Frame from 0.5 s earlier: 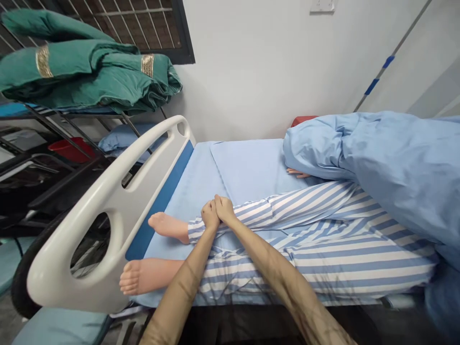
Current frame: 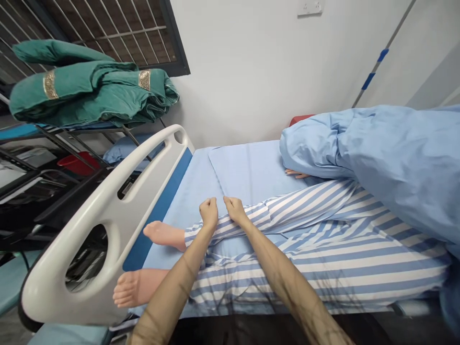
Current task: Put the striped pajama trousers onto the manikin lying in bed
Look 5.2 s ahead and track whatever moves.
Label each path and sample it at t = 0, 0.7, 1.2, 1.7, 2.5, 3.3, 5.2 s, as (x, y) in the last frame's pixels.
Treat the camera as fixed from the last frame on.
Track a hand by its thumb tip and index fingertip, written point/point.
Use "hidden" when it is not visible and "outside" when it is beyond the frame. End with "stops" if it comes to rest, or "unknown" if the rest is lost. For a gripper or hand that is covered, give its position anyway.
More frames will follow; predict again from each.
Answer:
blue and white striped pajama trousers: (313, 247) (312, 249) (311, 248) (308, 247) (308, 248) (305, 248) (292, 244)
left hand: (213, 199)/(213, 208) (224, 203)/(224, 212) (235, 197)/(238, 205) (239, 200)/(240, 210) (252, 194)/(254, 206) (264, 194)/(267, 199) (286, 179)/(292, 190)
right hand: (223, 197)/(226, 211) (229, 200)/(230, 212) (238, 194)/(241, 207) (243, 195)/(247, 207) (251, 195)/(253, 201) (264, 189)/(261, 196) (286, 177)/(284, 186)

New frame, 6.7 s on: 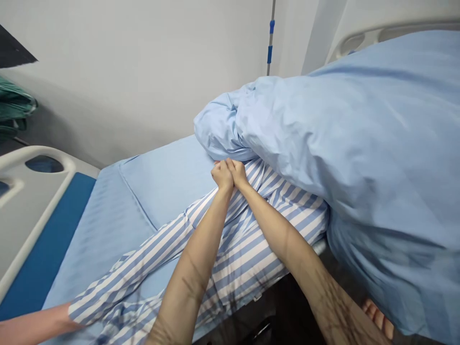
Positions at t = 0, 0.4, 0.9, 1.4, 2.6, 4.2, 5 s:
blue and white striped pajama trousers: (216, 244) (219, 245) (218, 243) (226, 246) (208, 279) (209, 267) (206, 266)
left hand: (223, 162)/(230, 169) (229, 167)/(233, 175) (233, 162)/(235, 171) (237, 163)/(239, 171) (112, 322)/(113, 344) (107, 309)/(124, 324) (144, 290)/(150, 314)
right hand: (223, 157)/(219, 166) (232, 155)/(230, 164) (238, 155)/(234, 165) (244, 150)/(239, 160) outside (137, 306)/(143, 331) (169, 276)/(175, 300)

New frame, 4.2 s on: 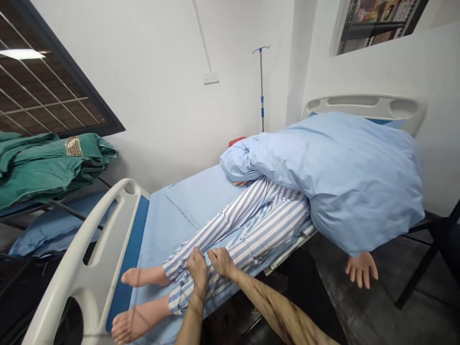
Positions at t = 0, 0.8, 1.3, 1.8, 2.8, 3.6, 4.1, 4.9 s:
left hand: (195, 249)/(203, 257) (210, 243)/(215, 255) unknown
right hand: (208, 250)/(213, 263) (222, 237)/(227, 248) (225, 232)/(228, 243) (228, 234)/(229, 245) (234, 234)/(235, 241) (245, 222)/(251, 231) (250, 218)/(252, 228) (253, 218)/(257, 228)

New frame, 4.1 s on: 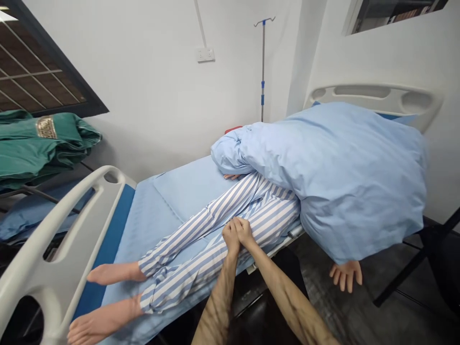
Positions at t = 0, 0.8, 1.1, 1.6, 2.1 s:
right hand: (235, 217)/(236, 229) (238, 218)/(241, 228) (242, 216)/(243, 227) (244, 214)/(247, 225) unknown

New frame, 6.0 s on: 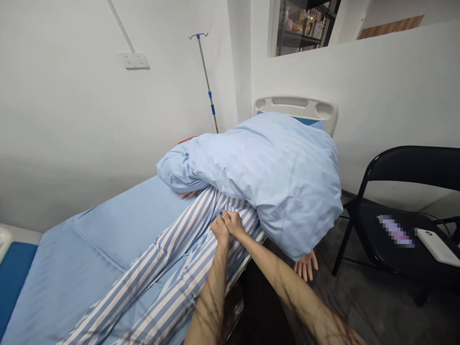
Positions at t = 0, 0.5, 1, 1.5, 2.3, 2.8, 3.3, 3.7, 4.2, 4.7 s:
blue and white striped pajama trousers: (183, 264) (187, 263) (196, 253) (193, 263) (171, 289) (182, 275) (178, 279) (182, 274) (181, 273) (176, 279)
right hand: (222, 210)/(228, 222) (227, 204)/(232, 214) (232, 209)/(232, 216) (228, 213)/(232, 217) outside outside outside outside outside outside

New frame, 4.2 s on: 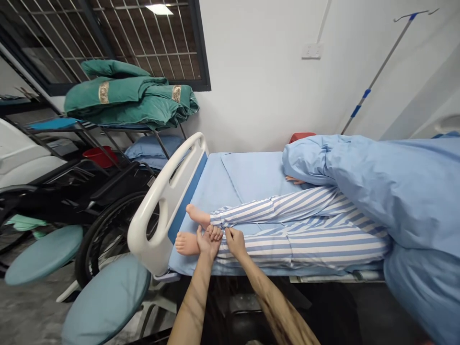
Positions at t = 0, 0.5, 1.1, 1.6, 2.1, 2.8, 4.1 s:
left hand: (202, 223)/(207, 235) (211, 240)/(208, 235) (215, 232)/(209, 234) (215, 230)/(210, 232) (216, 235)/(210, 233) (214, 235)/(210, 232) (218, 229)/(215, 231)
right hand: (226, 228)/(229, 240) (226, 230)/(228, 241) (225, 230)/(227, 242) (225, 231)/(226, 242) (225, 231)/(225, 242) (227, 229)/(225, 240) (231, 240)/(230, 243)

